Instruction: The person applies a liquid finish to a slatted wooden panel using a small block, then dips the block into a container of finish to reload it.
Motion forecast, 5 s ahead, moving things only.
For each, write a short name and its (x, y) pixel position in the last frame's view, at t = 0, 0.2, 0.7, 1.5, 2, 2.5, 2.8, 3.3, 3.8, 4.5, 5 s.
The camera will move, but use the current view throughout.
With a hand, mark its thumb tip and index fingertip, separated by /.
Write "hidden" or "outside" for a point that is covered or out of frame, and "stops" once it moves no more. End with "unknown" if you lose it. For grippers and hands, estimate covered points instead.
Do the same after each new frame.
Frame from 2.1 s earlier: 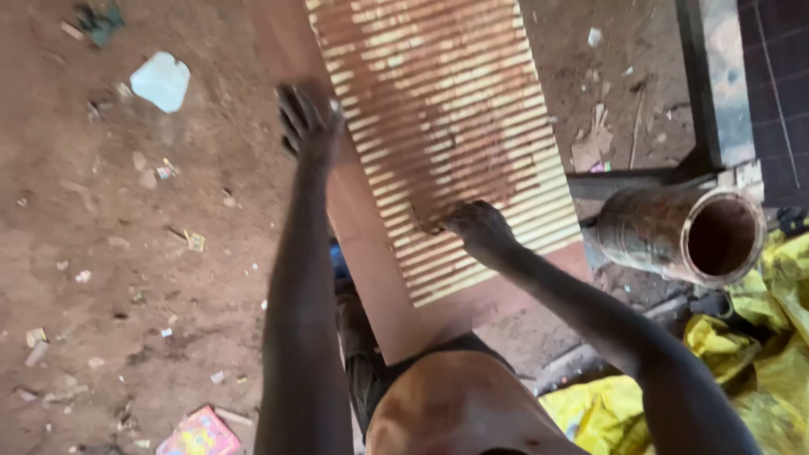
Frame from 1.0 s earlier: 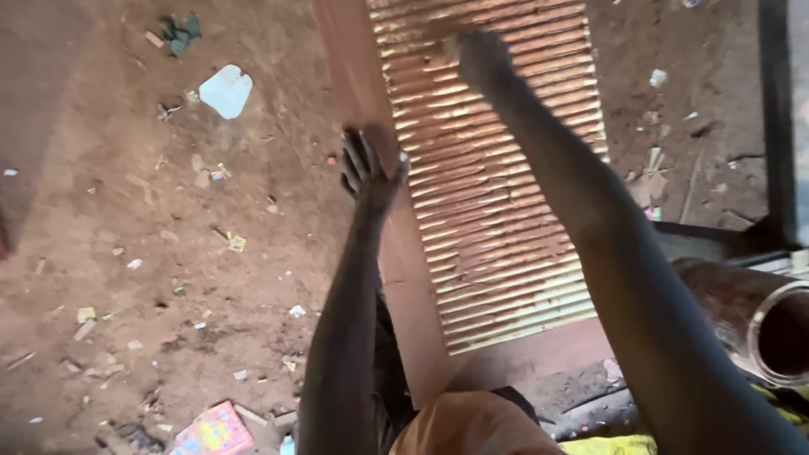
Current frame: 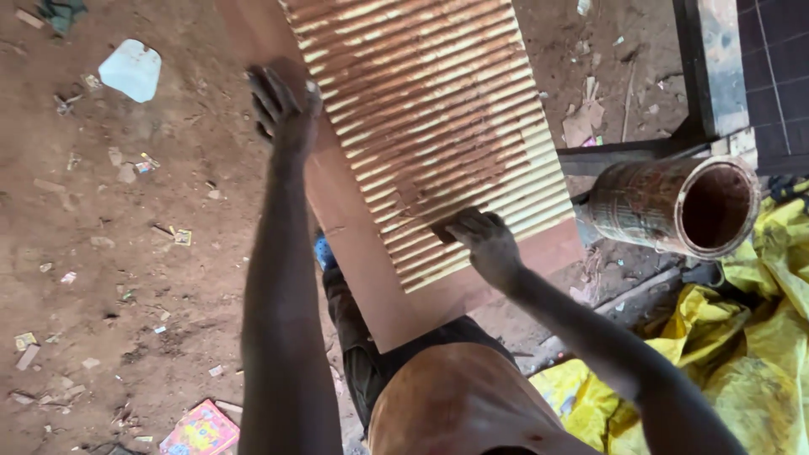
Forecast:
small brown applicator block: (450, 229) (410, 116) (360, 45) (384, 213) (393, 251) (400, 240) (319, 148) (382, 108) (427, 233) (447, 100) (434, 59)
left hand: (318, 87)/(266, 70) (333, 103)/(293, 83) (343, 87)/(299, 66) (333, 81)/(302, 62) (342, 69)/(315, 48) unknown
right hand: (473, 240)/(451, 226) (427, 131)/(401, 120) (364, 47)/(359, 47) (389, 225)/(380, 210) (412, 248)/(390, 236) (411, 244)/(393, 227) (331, 170)/(319, 156) (394, 122)/(377, 116) (441, 242)/(427, 228) (462, 93)/(444, 93) (456, 64)/(427, 63)

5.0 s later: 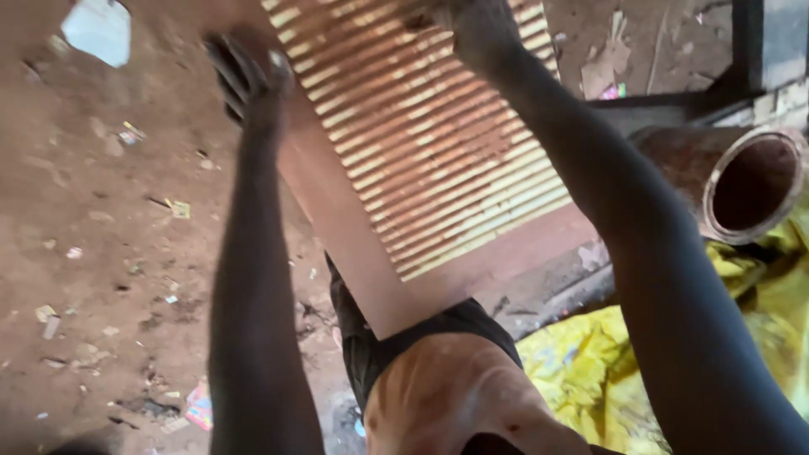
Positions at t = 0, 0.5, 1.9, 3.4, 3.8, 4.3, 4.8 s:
small brown applicator block: (427, 18) (501, 215) (515, 160) (497, 15) (524, 73) (539, 167) (531, 137)
left hand: (287, 56)/(234, 36) (260, 73)/(204, 49) (277, 102)/(233, 78) (301, 101)/(236, 72) (295, 94)/(234, 68) (282, 97)/(233, 76) (293, 94)/(230, 68)
right hand: (457, 21)/(417, 23) (516, 222)/(501, 212) (541, 171)/(517, 161) (524, 20)/(510, 0) (549, 82)/(514, 74) (557, 174)/(537, 170) (554, 162)/(533, 143)

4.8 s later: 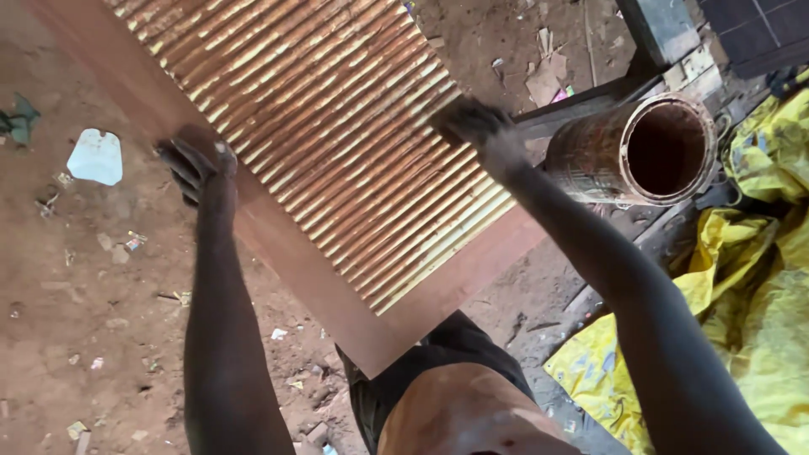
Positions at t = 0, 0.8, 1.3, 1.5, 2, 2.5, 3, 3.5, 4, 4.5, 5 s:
small brown applicator block: (450, 121) (590, 141) (595, 159) (597, 154) (617, 185) (607, 187) (621, 95) (618, 204) (624, 178) (618, 179) (578, 60)
left hand: (224, 141)/(179, 137) (344, 144)/(281, 121) (381, 234)/(336, 195) (409, 225)/(362, 169) outside outside outside outside outside outside outside
right hand: (482, 138)/(452, 126) (595, 137)/(594, 138) (587, 163)/(593, 162) (582, 152)/(588, 153) (607, 177)/(609, 174) (594, 187)/(599, 188) (610, 101)/(605, 107) (613, 208)/(613, 210) (618, 182)/(622, 188) (607, 178)/(610, 183) (569, 75)/(575, 74)

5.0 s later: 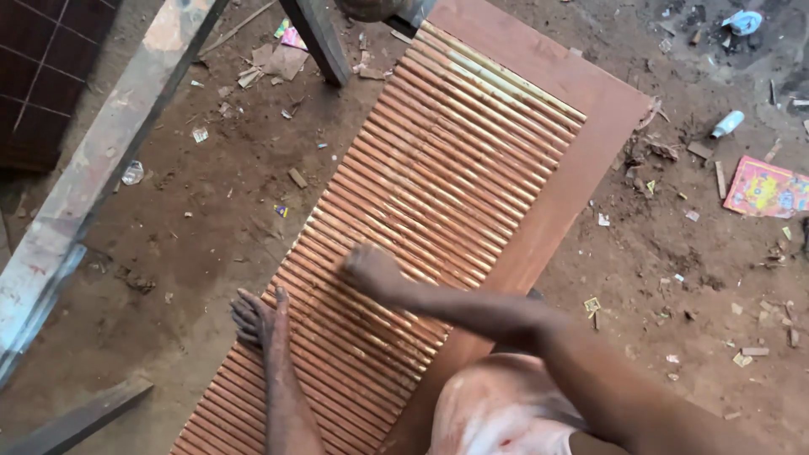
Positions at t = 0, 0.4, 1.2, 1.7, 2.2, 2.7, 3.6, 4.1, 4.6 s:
small brown applicator block: (350, 259) (423, 111) (358, 243) (438, 96) (449, 102) (376, 251) (399, 253) (435, 167) (436, 161)
left hand: (283, 289)/(240, 292) (282, 293)/(240, 294) (280, 287)/(236, 289) (269, 293)/(224, 298) (277, 284)/(231, 287) (280, 284)/(235, 288) (280, 282)/(232, 285) (260, 302)/(209, 308) (265, 306)/(213, 311)
right hand: (362, 259)/(358, 248) (430, 121)/(434, 117) (369, 248)/(366, 240) (441, 119)/(440, 111) (458, 114)/(458, 108) (390, 249)/(385, 244) (406, 255)/(405, 250) (453, 165)/(451, 159) (453, 158)/(450, 154)

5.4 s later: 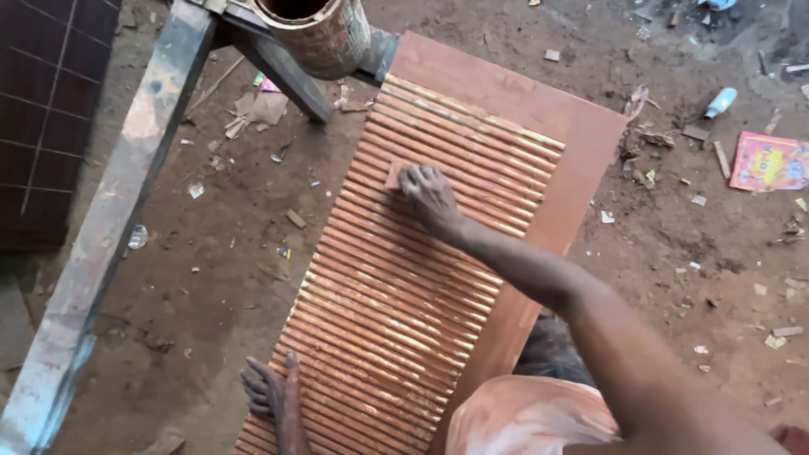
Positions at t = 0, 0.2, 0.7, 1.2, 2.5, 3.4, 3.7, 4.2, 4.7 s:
small brown applicator block: (399, 176) (410, 92) (401, 88) (426, 122) (442, 189) (512, 117) (450, 261) (461, 220) (488, 147)
left hand: (294, 351)/(246, 358) (293, 357)/(246, 362) (296, 357)/(250, 360) (290, 357)/(244, 358) (358, 255)/(318, 229) (394, 236)/(359, 196) (391, 228)/(353, 191) (395, 203)/(358, 163) (395, 197)/(360, 161)
right hand: (415, 172)/(413, 163) (415, 113)/(412, 101) (410, 104)/(407, 98) (424, 141)/(424, 138) (455, 199)/(455, 193) (504, 139)/(503, 136) (464, 267)/(460, 256) (470, 233)/(468, 228) (478, 175)/(477, 173)

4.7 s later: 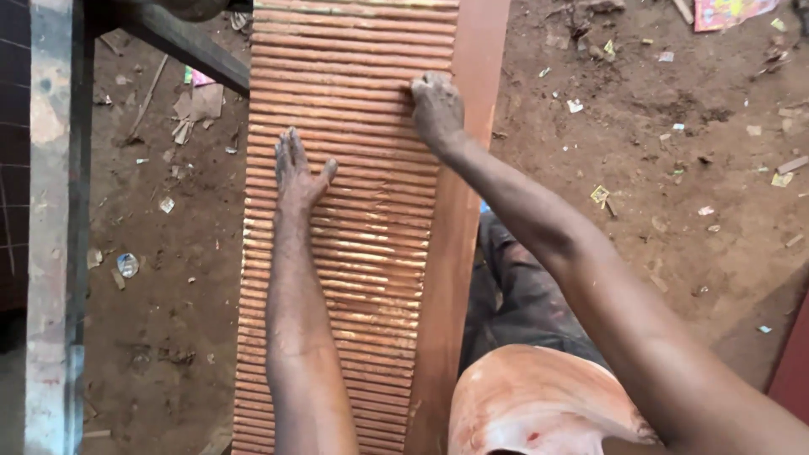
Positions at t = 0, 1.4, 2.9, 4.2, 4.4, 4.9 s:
small brown applicator block: (418, 86) (390, 263) (374, 129) (302, 225) (309, 243) (293, 236)
left hand: (335, 163)/(290, 131) (312, 292)/(267, 258) (330, 279)/(276, 242) (293, 329)/(229, 308) (295, 331)/(231, 307) (296, 334)/(235, 304)
right hand: (415, 120)/(414, 118) (402, 269)/(400, 259) (367, 156)/(367, 157) (317, 224)/(317, 225) (316, 237)/(315, 235) (307, 227)/(309, 228)

